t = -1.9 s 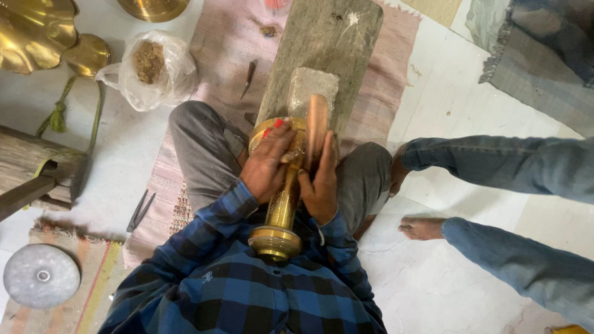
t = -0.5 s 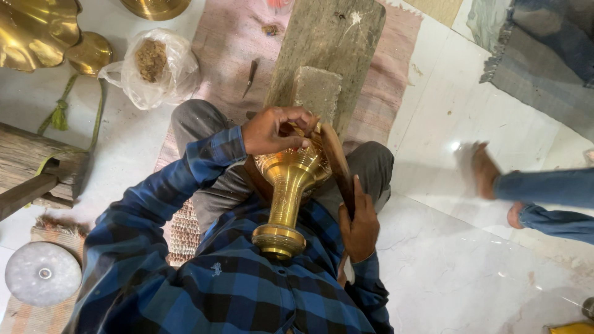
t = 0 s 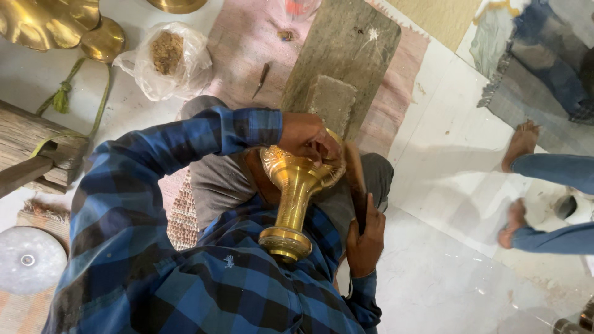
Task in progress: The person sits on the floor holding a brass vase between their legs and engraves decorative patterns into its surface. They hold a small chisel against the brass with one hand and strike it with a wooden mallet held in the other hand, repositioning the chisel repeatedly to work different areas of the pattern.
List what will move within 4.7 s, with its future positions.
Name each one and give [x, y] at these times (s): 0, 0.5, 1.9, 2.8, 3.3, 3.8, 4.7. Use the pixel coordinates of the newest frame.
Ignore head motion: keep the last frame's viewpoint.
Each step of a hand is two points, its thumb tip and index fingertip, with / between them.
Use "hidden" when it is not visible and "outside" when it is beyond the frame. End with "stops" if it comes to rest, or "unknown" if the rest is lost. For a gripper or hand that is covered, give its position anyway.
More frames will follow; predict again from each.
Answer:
wooden mallet stick: [357, 186] [362, 190] [371, 185] [366, 176] [368, 177] [369, 170] [403, 167]
left hand: [317, 163]/[338, 160] [321, 170]/[340, 163] [317, 162]/[340, 156] [321, 162]/[340, 154] [321, 162]/[338, 156] [319, 160]/[340, 150] [317, 159]/[336, 148]
right hand: [357, 220]/[372, 194] [368, 226]/[379, 195] [376, 221]/[388, 193] [370, 214]/[384, 183] [377, 214]/[388, 186] [380, 208]/[387, 178] [381, 195]/[399, 173]

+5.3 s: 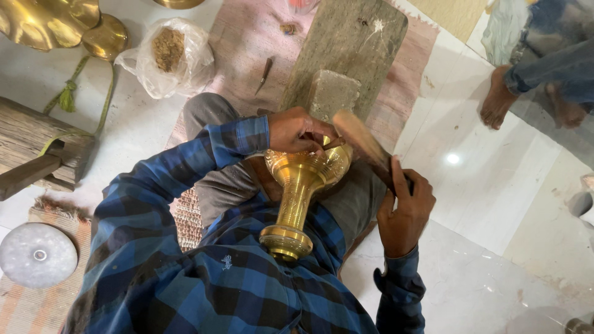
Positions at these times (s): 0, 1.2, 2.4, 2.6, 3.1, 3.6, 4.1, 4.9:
wooden mallet stick: [373, 155] [367, 149] [374, 172] [379, 168] [378, 166] [356, 180] [380, 168] [385, 176]
right hand: [391, 189]/[394, 160] [387, 185]/[391, 154] [395, 210]/[395, 182] [391, 204]/[396, 176] [399, 202]/[401, 174] [368, 213]/[373, 185] [386, 206]/[398, 176] [374, 209]/[397, 184]

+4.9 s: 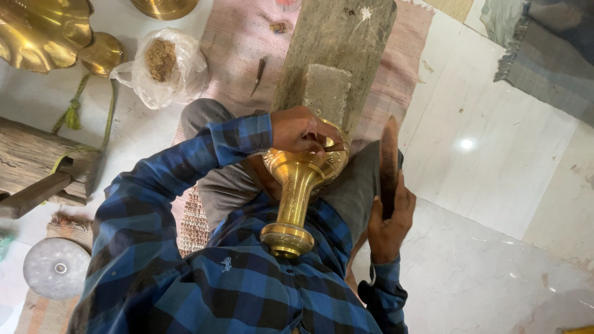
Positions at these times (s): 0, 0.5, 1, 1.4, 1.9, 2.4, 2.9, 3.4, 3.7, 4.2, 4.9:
wooden mallet stick: [389, 167] [382, 170] [377, 169] [369, 168] [371, 175] [370, 171] [381, 186] [409, 210] [400, 199] [373, 186] [368, 150]
small engraving chisel: [331, 148] [333, 149] [334, 152] [332, 152] [334, 154] [335, 154] [337, 158] [337, 161] [339, 160] [330, 123] [250, 100]
left hand: [317, 150]/[341, 141] [321, 156]/[341, 143] [322, 156]/[343, 147] [320, 156]/[341, 145] [323, 157]/[345, 152] [325, 156]/[348, 149] [325, 161]/[349, 157] [324, 163]/[347, 160] [324, 162]/[345, 157] [335, 135]/[346, 128] [258, 93]/[250, 86]
right hand: [380, 201]/[401, 173] [381, 195]/[400, 169] [371, 206]/[391, 176] [375, 205]/[386, 175] [369, 208]/[386, 180] [371, 208]/[385, 179] [369, 216]/[392, 195] [370, 216]/[403, 208] [366, 216]/[400, 204] [357, 219]/[379, 193] [350, 154]/[356, 143]

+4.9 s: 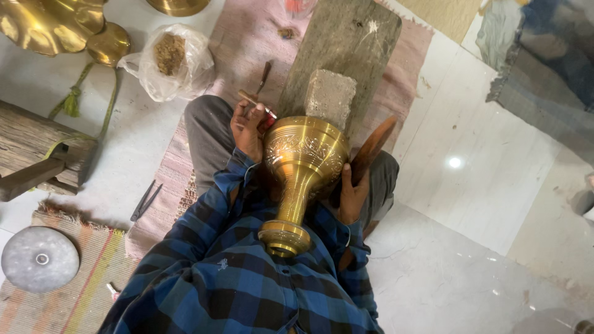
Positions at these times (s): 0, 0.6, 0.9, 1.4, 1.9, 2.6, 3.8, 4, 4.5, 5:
wooden mallet stick: [366, 158] [359, 175] [358, 175] [372, 160] [412, 132] [415, 121] [413, 113] [421, 107] [416, 100] [403, 104]
small engraving chisel: [253, 101] [275, 89] [280, 91] [333, 140] [337, 138] [336, 137] [336, 132] stops
left hand: [262, 95]/[255, 87] [288, 87]/[282, 79] [294, 97]/[287, 84] [328, 153]/[341, 125] [331, 153]/[343, 127] [330, 151]/[340, 124] [331, 147]/[342, 121] [331, 145]/[341, 122] [331, 144]/[338, 122] [329, 144]/[333, 121]
right hand: [348, 161]/[354, 151] [348, 165]/[347, 156] [346, 170]/[340, 169] [387, 188]/[391, 158] [407, 164]/[421, 128] [409, 154]/[424, 121] [409, 144]/[422, 115] [409, 141]/[430, 104] [407, 139]/[422, 104] [408, 136]/[412, 97]

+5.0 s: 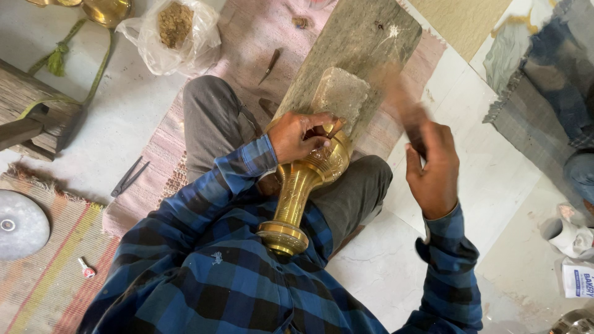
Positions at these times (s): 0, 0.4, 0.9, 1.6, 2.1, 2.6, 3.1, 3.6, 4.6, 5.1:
wooden mallet stick: [409, 115] [411, 117] [395, 142] [405, 150] [403, 146] [407, 147] [383, 157] [409, 126] [391, 122] [377, 124]
small engraving chisel: [332, 131] [330, 130] [324, 124] [338, 136] [337, 135] [337, 133] [314, 133] stops
left hand: [328, 144]/[335, 120] [327, 143]/[334, 120] [326, 140]/[332, 113] [331, 148]/[349, 129] [332, 147]/[346, 125] [332, 148]/[347, 124] [316, 147]/[317, 121] stops
right hand: [408, 148]/[419, 110] [414, 148]/[431, 110] [409, 163]/[403, 131] [417, 173]/[413, 144] [418, 166]/[408, 140] [423, 169]/[415, 137] [396, 176]/[384, 147] [420, 139]/[397, 109] [409, 135]/[372, 105] [400, 144]/[367, 108]

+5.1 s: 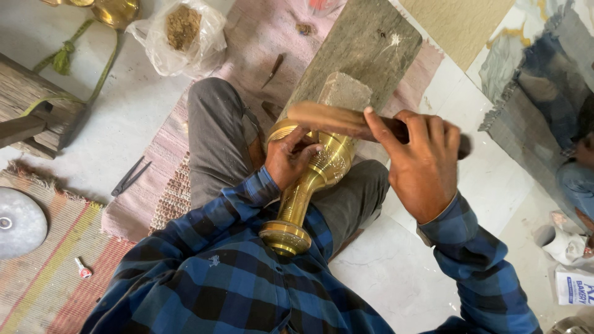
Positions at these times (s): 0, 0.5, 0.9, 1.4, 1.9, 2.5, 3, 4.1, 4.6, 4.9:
wooden mallet stick: [379, 128] [371, 122] [380, 130] [368, 117] [363, 120] [379, 128] [383, 131] [402, 142] [408, 144] [397, 135]
small engraving chisel: [311, 136] [314, 135] [312, 139] [313, 135] [311, 136] hidden hidden [328, 135] stops
left hand: [318, 148]/[316, 126] [319, 150]/[315, 128] [320, 149]/[316, 129] [316, 150]/[315, 129] [317, 149]/[312, 130] [318, 151]/[313, 133] [318, 151]/[312, 140] [325, 150]/[331, 128] stops
right hand: [401, 148]/[369, 112] [399, 147]/[377, 105] [400, 145]/[368, 114] [396, 146]/[388, 104] [393, 147]/[375, 104] [399, 144]/[366, 113] [401, 142]/[366, 116] [417, 160]/[401, 130] [426, 159]/[405, 126] [418, 159]/[413, 123]

